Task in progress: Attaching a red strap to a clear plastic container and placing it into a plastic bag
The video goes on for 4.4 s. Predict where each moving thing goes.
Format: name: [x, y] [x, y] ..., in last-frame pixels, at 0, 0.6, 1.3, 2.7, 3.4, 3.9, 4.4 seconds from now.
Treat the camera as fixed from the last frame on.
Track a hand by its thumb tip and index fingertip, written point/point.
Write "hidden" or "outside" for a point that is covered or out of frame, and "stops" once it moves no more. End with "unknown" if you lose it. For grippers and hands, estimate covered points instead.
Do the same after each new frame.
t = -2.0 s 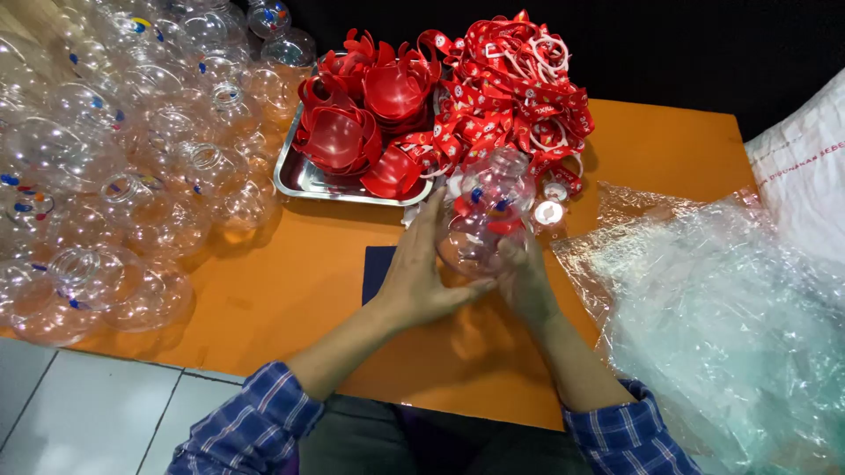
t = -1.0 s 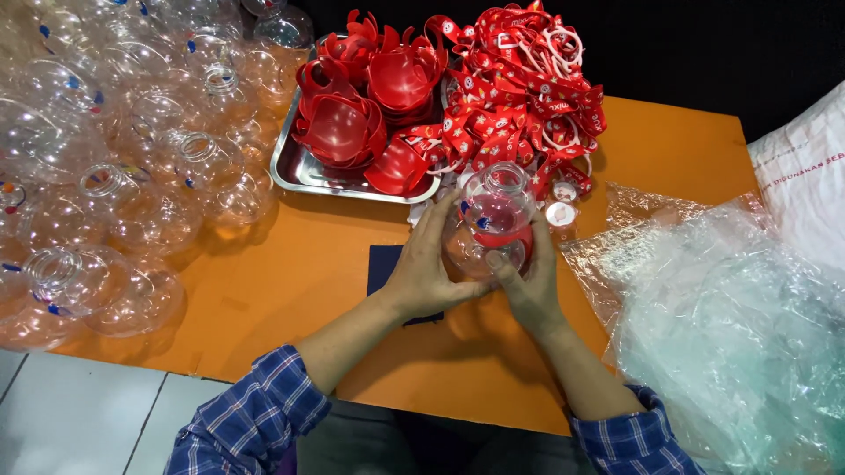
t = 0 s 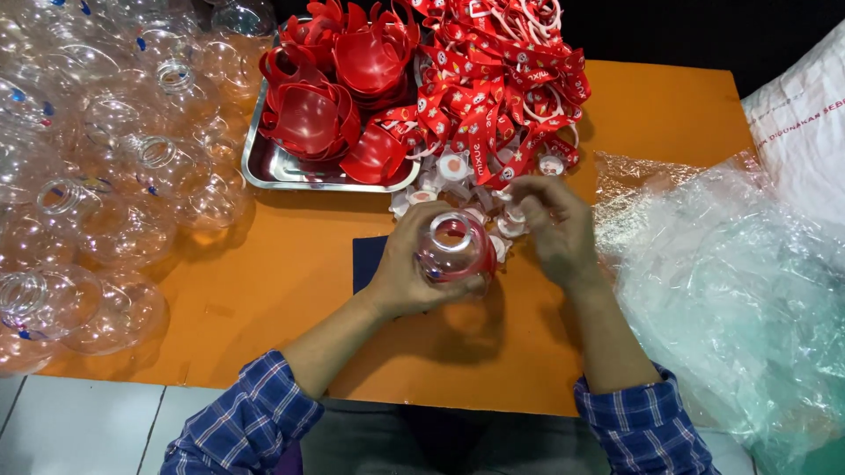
clear plastic container with red cape: [454, 251] [460, 253] [437, 247] [458, 265] stops
red strap with pink ring: hidden hidden hidden [529, 28] [512, 13] outside [587, 274]
left hand: [481, 288]/[456, 215] [489, 277]/[458, 226] [475, 267]/[417, 213] [414, 252]/[437, 211] [408, 233]/[431, 209] [396, 227]/[423, 211] [470, 288]/[489, 217]
right hand: [522, 201]/[508, 184] [528, 188]/[530, 180] [519, 193]/[517, 189] [532, 42]/[538, 35] outside outside [721, 225]/[782, 209]

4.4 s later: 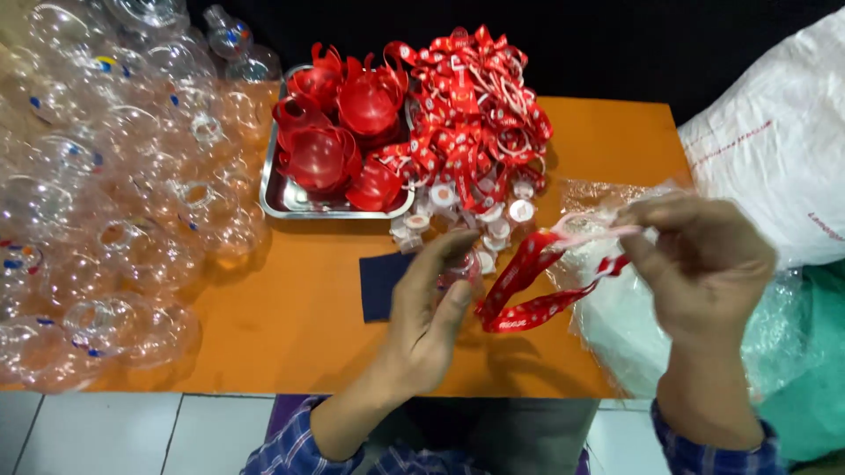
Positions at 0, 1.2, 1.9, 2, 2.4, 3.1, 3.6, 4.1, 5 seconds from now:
red strap with pink ring: [541, 270] [517, 338] [471, 310] [476, 310] [449, 329] [457, 314] [450, 332] [492, 325] [510, 305]
left hand: [463, 282]/[472, 234] [473, 323]/[476, 334] [374, 291]/[380, 279] [379, 302]/[383, 282] [394, 316]/[394, 297] [365, 306]/[365, 295] [385, 307]/[386, 296] [396, 310]/[406, 304] [395, 307]/[403, 309]
right hand: [622, 233]/[653, 223] [578, 306]/[570, 319] [567, 291]/[571, 306] [577, 294]/[576, 302] [493, 349]/[506, 341] [530, 313]/[545, 303] [524, 339]/[520, 337] [607, 314]/[592, 318] [638, 282]/[622, 299]

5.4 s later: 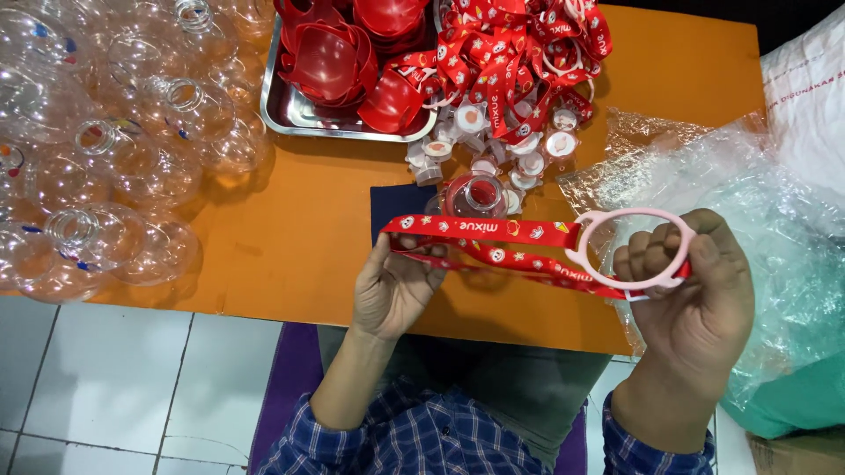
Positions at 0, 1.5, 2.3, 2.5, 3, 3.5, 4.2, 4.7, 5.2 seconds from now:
clear plastic container with red cape: [473, 202] [473, 202] [473, 202] [473, 202] [473, 202] [473, 202] [484, 213] stops
red strap with pink ring: [528, 248] [538, 272] [514, 265] [501, 264] [497, 266] [485, 270] stops
left hand: [383, 236]/[406, 239] [404, 291]/[410, 278] [473, 233]/[475, 239] [451, 221]/[449, 236] [480, 230]/[473, 238] [471, 217]/[462, 221] [472, 210]/[470, 216] [478, 206]/[474, 215] [471, 210]/[469, 220]
right hand: [694, 243]/[674, 254] [718, 240]/[689, 248] [573, 258]/[543, 222] [572, 247]/[530, 216] [518, 250]/[515, 246] [500, 231]/[510, 234] [506, 210]/[507, 220] [513, 211]/[510, 227] [504, 219]/[503, 232]

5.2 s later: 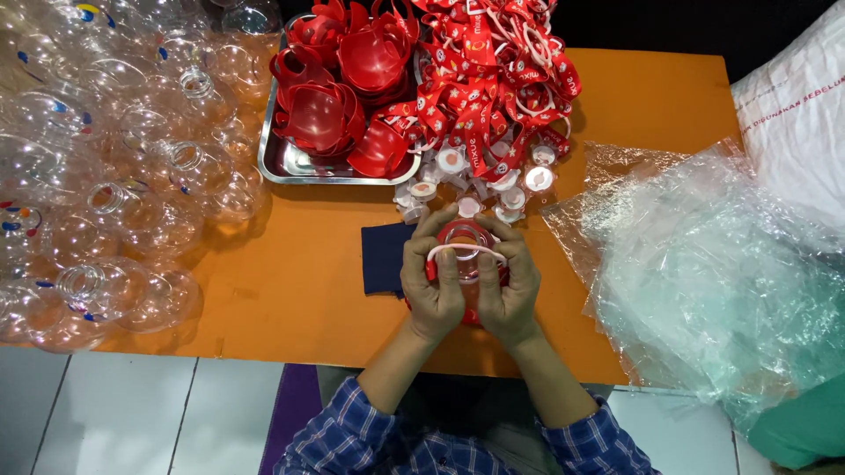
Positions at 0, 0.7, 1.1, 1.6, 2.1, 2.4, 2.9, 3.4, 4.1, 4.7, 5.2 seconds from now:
clear plastic container with red cape: [466, 252] [471, 259] [470, 262] [470, 262] [468, 261] [473, 258] [468, 267] [473, 264] [479, 278] [472, 289] [488, 276]
red strap with pink ring: [469, 298] [467, 307] [466, 310] [467, 311] [466, 309] [462, 309] [444, 308] [456, 309] [472, 318] stops
left hand: [449, 247]/[449, 256] [443, 228]/[443, 246] [435, 237]/[433, 243] [443, 242]/[431, 254] [440, 243]/[438, 256] [425, 241]/[434, 258] [431, 253]/[437, 247] [446, 258]/[441, 264] [453, 287]/[448, 261] [447, 304]/[448, 281] [450, 264]/[449, 289]
right hand: [483, 254]/[485, 267] [496, 239]/[488, 253] [502, 245]/[494, 261] [504, 256]/[500, 274] [502, 252]/[495, 268] [507, 248]/[496, 267] [455, 312]/[487, 233] [463, 296]/[493, 243] [489, 304]/[503, 263] [503, 303]/[502, 287] [515, 281]/[514, 279]

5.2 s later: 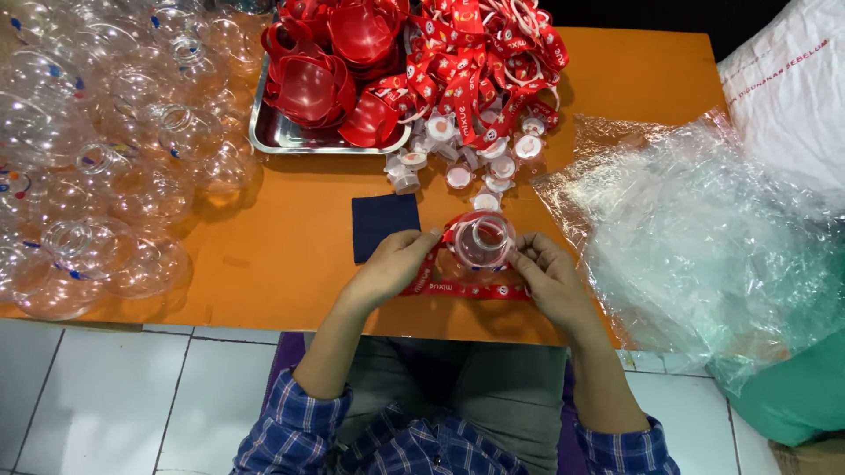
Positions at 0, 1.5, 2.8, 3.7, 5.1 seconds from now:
clear plastic container with red cape: [479, 245] [497, 238] [482, 224] [481, 232] [479, 222]
red strap with pink ring: [465, 288] [486, 289] [478, 288] stops
left hand: [440, 232]/[440, 261] [462, 225]/[464, 239] [487, 236]/[486, 207] [483, 259]/[482, 209] [490, 248]/[477, 190]
right hand: [506, 249]/[505, 248] [532, 229]/[522, 234] [508, 224]/[514, 223] [502, 249]/[508, 231] [522, 221]/[506, 208]

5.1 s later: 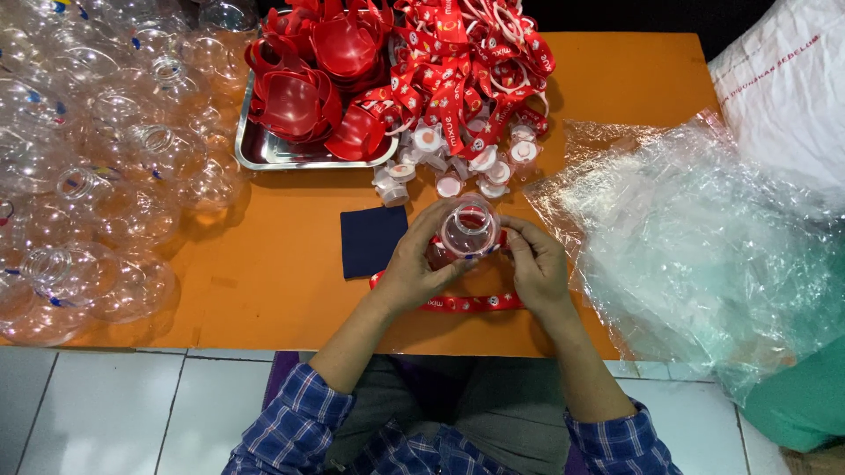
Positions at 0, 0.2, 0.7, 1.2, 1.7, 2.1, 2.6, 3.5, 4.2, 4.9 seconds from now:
clear plastic container with red cape: [467, 235] [465, 234] [465, 233] [471, 230] [464, 220] [463, 223] [459, 232] [451, 223] stops
red strap with pink ring: [462, 302] [460, 303] [462, 304] [468, 303] [457, 299] [460, 297] [463, 294] [452, 302] [446, 301] [443, 302]
small translucent white cap: hidden hidden hidden hidden hidden hidden hidden hidden [460, 156] [465, 182]
left hand: [479, 262]/[463, 202] [477, 264]/[456, 201] [475, 265]/[459, 204] [487, 269]/[478, 177] [484, 255]/[473, 170] [481, 257]/[470, 176] [480, 265]/[468, 194] [465, 250]/[455, 182] [463, 254]/[454, 183] [464, 257]/[456, 183]
right hand: [512, 232]/[495, 219] [493, 237]/[490, 215] [491, 233]/[489, 210] [515, 170]/[529, 146] [498, 164]/[532, 119] [498, 170]/[530, 121] [490, 171]/[491, 163] [453, 160]/[459, 145] [441, 157]/[447, 143] [482, 200]/[488, 196]

